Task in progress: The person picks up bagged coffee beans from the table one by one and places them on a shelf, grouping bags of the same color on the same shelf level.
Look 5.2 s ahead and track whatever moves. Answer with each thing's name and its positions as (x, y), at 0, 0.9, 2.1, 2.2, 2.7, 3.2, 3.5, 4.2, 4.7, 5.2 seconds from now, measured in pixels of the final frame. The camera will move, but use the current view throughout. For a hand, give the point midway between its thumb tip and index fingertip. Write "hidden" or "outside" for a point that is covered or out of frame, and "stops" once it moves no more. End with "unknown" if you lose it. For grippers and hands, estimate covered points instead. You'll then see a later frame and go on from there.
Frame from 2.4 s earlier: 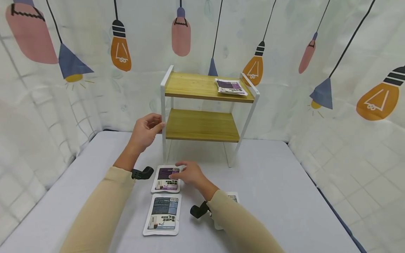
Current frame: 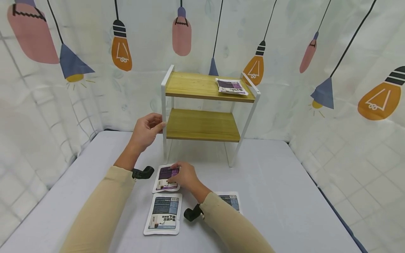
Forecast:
purple and white coffee bag: (168, 179) (172, 177) (177, 174) (176, 174) (177, 175) (180, 173) (181, 173) (181, 165) (183, 156) (185, 148)
right hand: (162, 177) (166, 176) (171, 172) (171, 173) (173, 175) (176, 172) (176, 172) (178, 164) (181, 156) (183, 148)

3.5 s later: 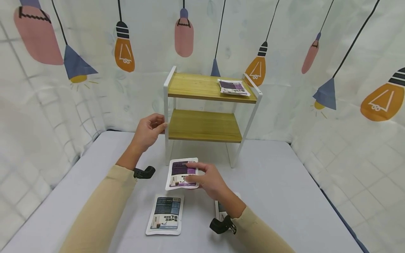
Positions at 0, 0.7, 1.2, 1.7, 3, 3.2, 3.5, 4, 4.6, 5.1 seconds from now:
purple and white coffee bag: (183, 174) (183, 165) (185, 156) (187, 149) (189, 128) (190, 124) (191, 117) (193, 105) (192, 99) (191, 97)
right hand: (178, 173) (180, 165) (183, 156) (185, 148) (188, 125) (189, 120) (190, 112) (192, 99) (190, 95) (190, 92)

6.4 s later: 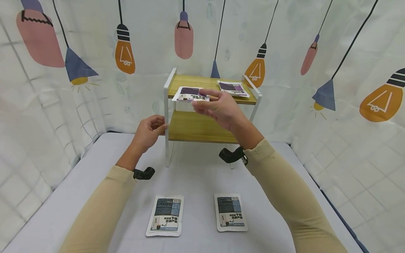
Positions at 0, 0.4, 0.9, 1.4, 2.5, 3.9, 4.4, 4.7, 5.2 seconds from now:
purple and white coffee bag: (192, 95) (192, 93) (192, 91) (192, 90) (192, 88) stops
right hand: (189, 95) (189, 94) (188, 93) (189, 91) (188, 90) (191, 92) (195, 101) (197, 111) (201, 132)

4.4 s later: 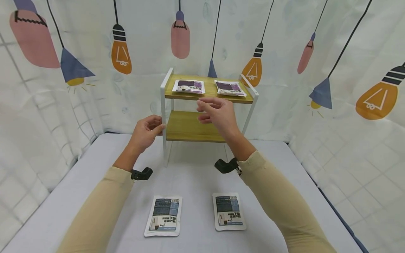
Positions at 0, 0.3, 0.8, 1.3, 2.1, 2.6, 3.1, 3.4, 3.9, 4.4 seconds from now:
right hand: (192, 101) (194, 111) (198, 132) (210, 154) (224, 186) (226, 202) (225, 207) stops

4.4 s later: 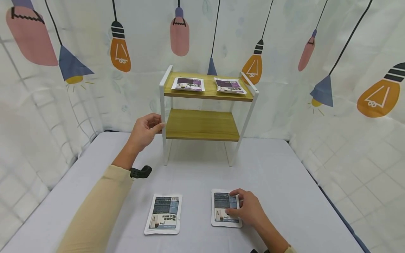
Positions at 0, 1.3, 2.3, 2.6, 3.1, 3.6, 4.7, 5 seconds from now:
blue and white coffee bag: (227, 208) (227, 207) (225, 207) (224, 207) (222, 205) (222, 200) (222, 193) (222, 190)
right hand: (222, 206) (222, 205) (219, 206) (218, 207) (218, 205) (218, 200) (218, 192) (218, 190)

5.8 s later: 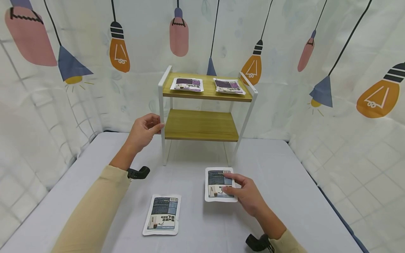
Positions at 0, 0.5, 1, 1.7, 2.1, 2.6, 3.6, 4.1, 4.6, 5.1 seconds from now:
blue and white coffee bag: (221, 184) (220, 180) (221, 175) (220, 169) (220, 165) (221, 158) (223, 150) (222, 148) stops
right hand: (216, 183) (217, 179) (217, 174) (217, 167) (218, 163) (219, 156) (222, 148) stops

